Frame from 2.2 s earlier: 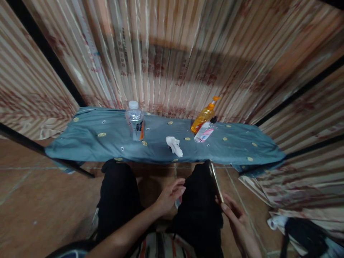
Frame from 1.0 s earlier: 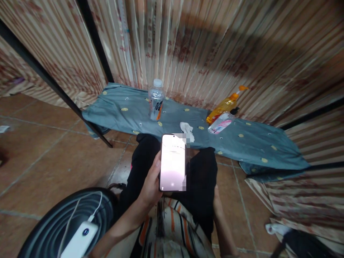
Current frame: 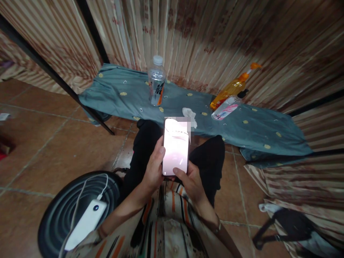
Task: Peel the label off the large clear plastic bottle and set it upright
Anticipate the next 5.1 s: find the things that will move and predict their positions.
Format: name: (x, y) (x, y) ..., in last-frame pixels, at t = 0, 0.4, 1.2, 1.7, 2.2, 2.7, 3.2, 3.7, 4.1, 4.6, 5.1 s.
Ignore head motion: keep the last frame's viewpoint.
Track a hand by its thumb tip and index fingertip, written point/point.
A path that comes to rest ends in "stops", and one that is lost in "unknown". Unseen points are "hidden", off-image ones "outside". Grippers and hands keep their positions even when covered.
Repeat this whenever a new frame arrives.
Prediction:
left hand: (162, 145)/(167, 134) (161, 145)/(167, 135) (162, 144)/(170, 135) (163, 146)/(169, 136) (160, 145)/(168, 136) (160, 146)/(168, 140) (163, 149)/(172, 142) (163, 147)/(173, 143) (160, 144)/(171, 142) (160, 144)/(169, 141) unknown
right hand: (171, 168)/(171, 164) (173, 169)/(171, 164) (195, 154)/(189, 155) (180, 160)/(175, 156) (189, 159)/(181, 159) (182, 161)/(173, 163) (184, 169)/(181, 151) (188, 170)/(184, 151) (191, 177)/(186, 160) (196, 171)/(193, 156) (187, 163)/(174, 165)

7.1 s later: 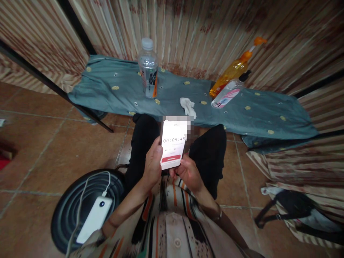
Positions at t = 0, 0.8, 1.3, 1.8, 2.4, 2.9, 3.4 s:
smartphone: (174, 144) (176, 142) (175, 145) (175, 146) (176, 149) stops
left hand: (161, 145)/(166, 137) (159, 142)/(170, 144) (158, 141)/(170, 149) (159, 141)/(169, 145) (173, 153)/(168, 154) (173, 152)/(173, 153) (170, 149)/(173, 152)
right hand: (179, 160)/(171, 160) (179, 158)/(173, 160) (177, 159)/(174, 165) (176, 160)/(173, 163) (175, 161)/(174, 164) (174, 161)/(172, 169) (175, 161)/(174, 170)

